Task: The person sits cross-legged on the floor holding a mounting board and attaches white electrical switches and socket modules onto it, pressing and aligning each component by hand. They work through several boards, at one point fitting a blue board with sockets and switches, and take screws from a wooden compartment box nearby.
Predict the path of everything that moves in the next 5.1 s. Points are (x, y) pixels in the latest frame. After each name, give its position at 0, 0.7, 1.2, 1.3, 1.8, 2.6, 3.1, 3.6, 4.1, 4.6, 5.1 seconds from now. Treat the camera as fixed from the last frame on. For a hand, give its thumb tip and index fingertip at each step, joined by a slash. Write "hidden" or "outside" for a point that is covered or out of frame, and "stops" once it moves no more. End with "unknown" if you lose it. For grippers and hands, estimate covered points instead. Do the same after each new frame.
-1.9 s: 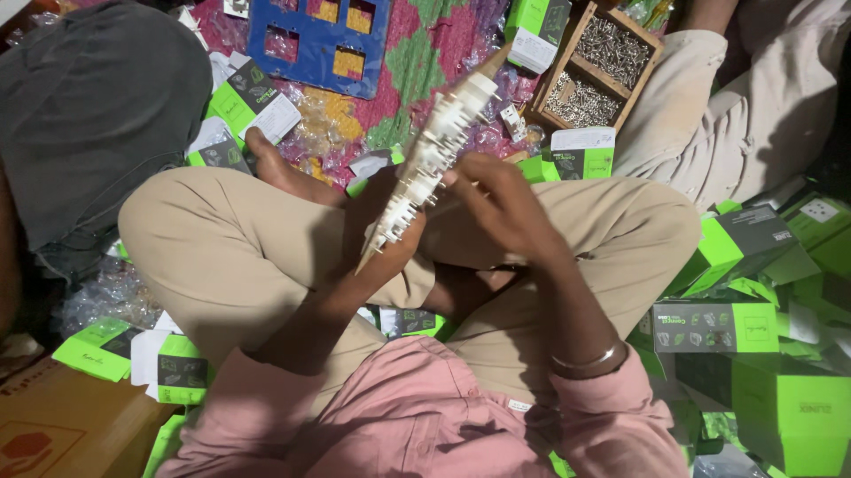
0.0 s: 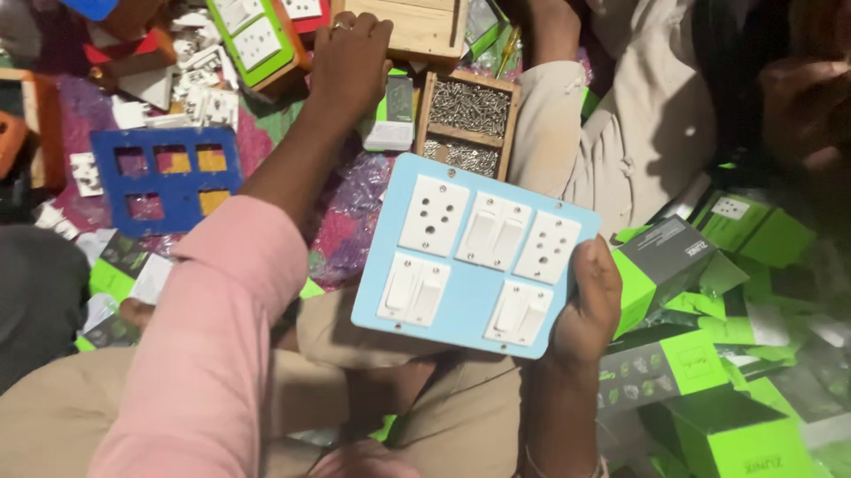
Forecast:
light blue switchboard panel with white switches and sockets: (475, 259) (574, 213) (599, 215) (597, 210) (569, 260) (536, 218) (542, 215) (522, 232) (316, 268) (302, 277) (305, 236)
wooden back box with orange sides: hidden (377, 265) (377, 265) (377, 265) (390, 233) (276, 303) (274, 266) (172, 260) (231, 298) (242, 304) (271, 257)
right hand: (593, 241)/(559, 218) (651, 253)/(619, 207) (648, 242)/(608, 208) (653, 248)/(623, 201) (669, 300)/(623, 235) (633, 239)/(595, 188) (640, 242)/(604, 188) (620, 256)/(575, 202) (372, 192)/(361, 191) (339, 199)/(337, 181) (362, 160)/(354, 128)

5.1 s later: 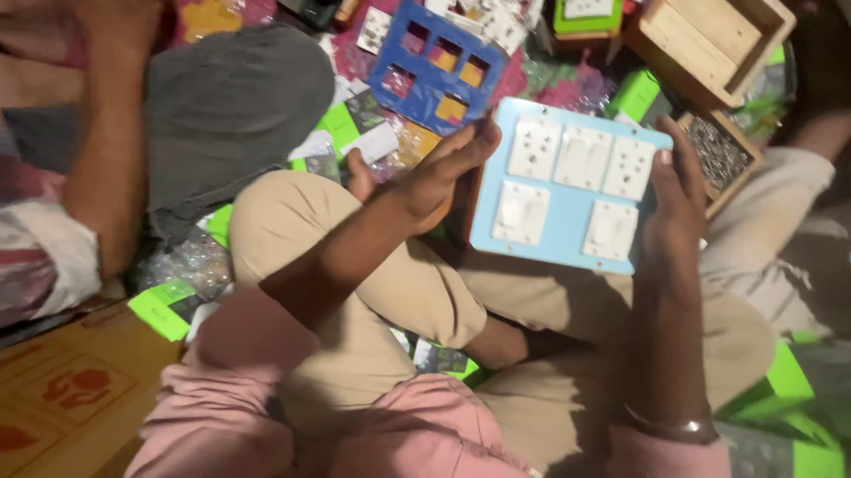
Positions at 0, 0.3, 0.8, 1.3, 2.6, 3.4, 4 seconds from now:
light blue switchboard panel with white switches and sockets: (569, 186) (546, 199) (549, 207) (560, 219) (548, 213) (545, 209) (814, 183)
wooden back box with orange sides: (556, 189) (546, 201) (553, 202) (574, 194) (556, 206) (546, 206) (521, 155)
left hand: (485, 137)/(510, 122) (476, 147)/(489, 137) (479, 163)/(487, 138) (474, 188)/(479, 135) (461, 155)/(486, 108) (449, 125)/(501, 128) (451, 115)/(445, 81)
right hand: (663, 151)/(663, 121) (638, 166)/(642, 129) (600, 193)/(651, 130) (623, 228)/(709, 159) (660, 197)/(657, 159) (666, 183)/(656, 168) outside

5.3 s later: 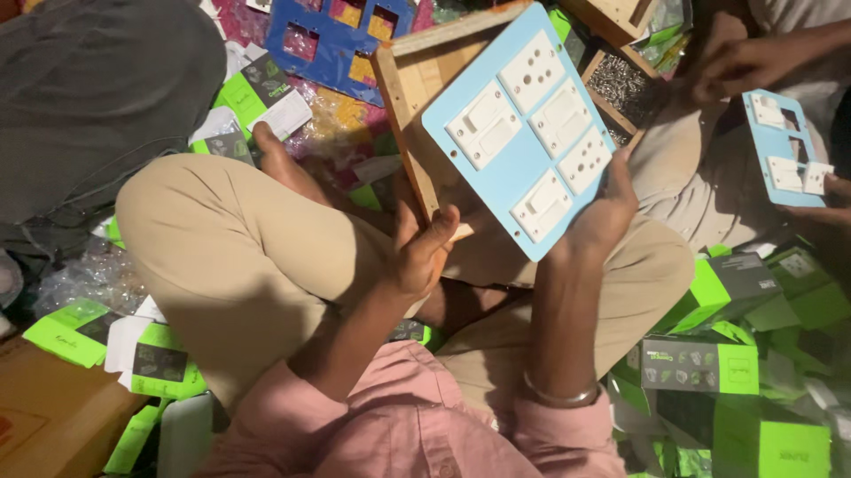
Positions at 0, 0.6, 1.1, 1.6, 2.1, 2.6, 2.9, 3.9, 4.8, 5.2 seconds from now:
light blue switchboard panel with white switches and sockets: (523, 130) (509, 133) (513, 131) (499, 136) (496, 129) (475, 119) (471, 121) (458, 141) (459, 162) (459, 156)
wooden back box with orange sides: (459, 113) (459, 128) (454, 128) (483, 133) (479, 131) (466, 123) (468, 126) (460, 106) (458, 131) (458, 128)
left hand: (449, 213)/(423, 158) (456, 229)/(438, 174) (457, 224)/(436, 165) (464, 230)/(451, 168) (441, 226)/(425, 162) (421, 223)/(416, 153) (422, 217)/(423, 160) (346, 112)/(338, 72) (345, 113)/(358, 100) (343, 109)/(364, 99)
right hand: (625, 154)/(591, 131) (602, 186)/(575, 152) (590, 180)/(565, 155) (604, 210)/(584, 178) (595, 209)/(585, 189) (572, 191)/(564, 182) (564, 203)/(580, 175) (563, 139)/(537, 139) (570, 135)/(542, 104) (566, 128)/(536, 97)

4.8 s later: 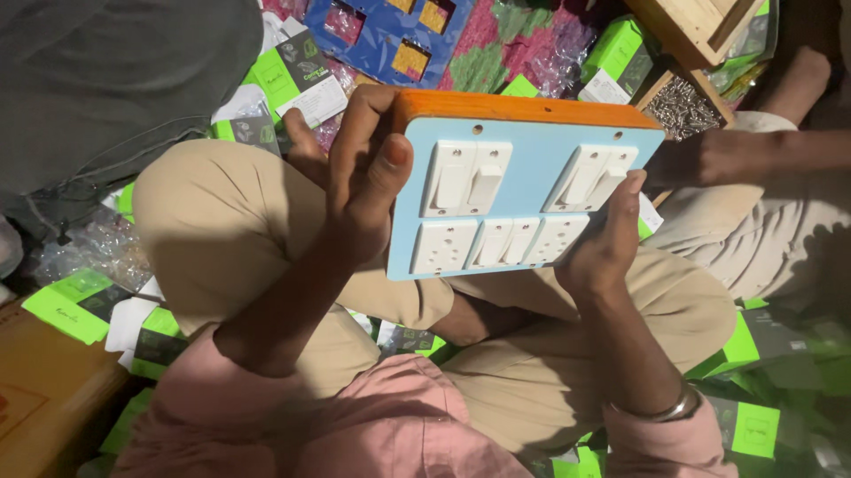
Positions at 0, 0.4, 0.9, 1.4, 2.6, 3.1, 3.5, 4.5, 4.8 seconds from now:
light blue switchboard panel with white switches and sockets: (512, 197) (514, 191) (471, 152) (467, 142) (457, 2) outside outside hidden hidden
wooden back box with orange sides: (516, 162) (518, 160) (469, 162) (464, 151) (458, 22) outside outside hidden hidden
left hand: (402, 141)/(413, 117) (400, 134)/(420, 117) (391, 131)/(407, 121) (411, 118)/(409, 125) (365, 32)/(398, 18) outside outside (424, 137)/(416, 104) (415, 197)/(412, 168)
right hand: (637, 180)/(606, 136) (635, 173)/(602, 128) (580, 142)/(560, 128) (560, 132)/(528, 132) (621, 106)/(579, 96) (577, 109)/(554, 106) (565, 114)/(545, 111) (550, 121)/(543, 126) (547, 120)/(543, 134)

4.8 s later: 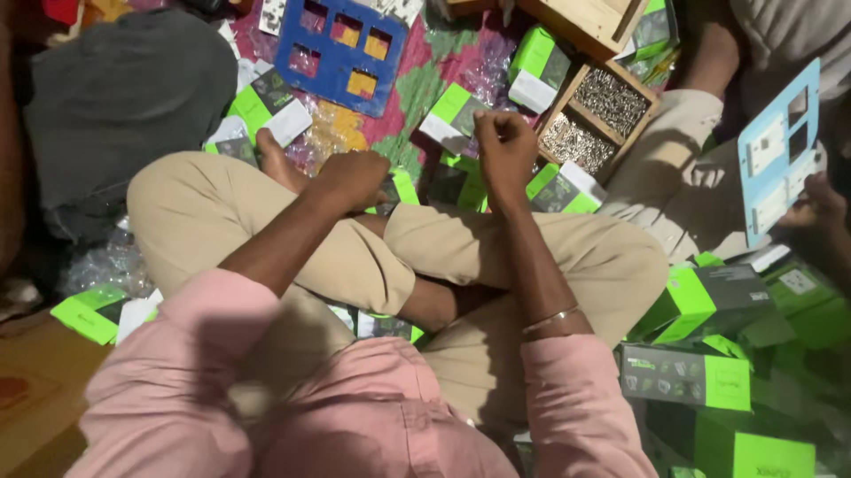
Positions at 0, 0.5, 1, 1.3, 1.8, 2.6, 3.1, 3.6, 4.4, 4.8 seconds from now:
dark blue mounting plate with five cutouts: (340, 49) (340, 49) (340, 49) (356, 47) (359, 32) (336, 40) (344, 51) (355, 48) (322, 45) (321, 32)
left hand: (381, 200)/(377, 175) (392, 184)/(390, 169) (389, 124)/(373, 91) (390, 117)/(371, 93) (248, 21)/(282, 18) (270, 29)/(276, 21) (291, 36)/(296, 30) (304, 45)/(312, 34) (272, 29)/(279, 28) (274, 25)/(283, 25)
right hand: (481, 115)/(482, 128) (472, 115)/(476, 125) (464, 119)/(470, 127) (463, 118)/(469, 127) (457, 120)/(463, 128) (451, 125)/(457, 132) (451, 126)/(456, 132) (454, 123)/(459, 128) (457, 121)/(463, 127) (459, 119)/(466, 127)

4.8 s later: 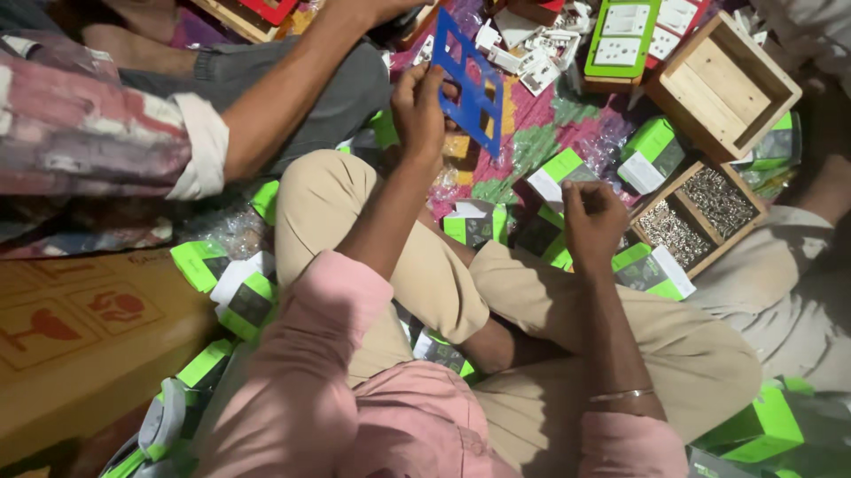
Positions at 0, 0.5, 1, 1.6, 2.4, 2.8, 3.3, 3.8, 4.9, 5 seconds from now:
dark blue mounting plate with five cutouts: (467, 82) (446, 49) (459, 33) (471, 36) (504, 42) stops
left hand: (435, 69)/(440, 70) (402, 47)/(413, 39) (414, 10)/outside (446, 19)/(431, 5) (497, 151)/(497, 126) (498, 157)/(498, 130) (491, 205)/(480, 189) (486, 216)/(492, 206) (487, 187)/(491, 177) (487, 182)/(495, 172)
right hand: (567, 184)/(571, 193) (568, 184)/(571, 192) (567, 186)/(569, 192) (562, 188)/(565, 192) (560, 206)/(549, 181) (559, 208)/(544, 184) (551, 202)/(545, 186) (561, 195)/(563, 184) (566, 199)/(564, 188) (569, 201)/(564, 188)

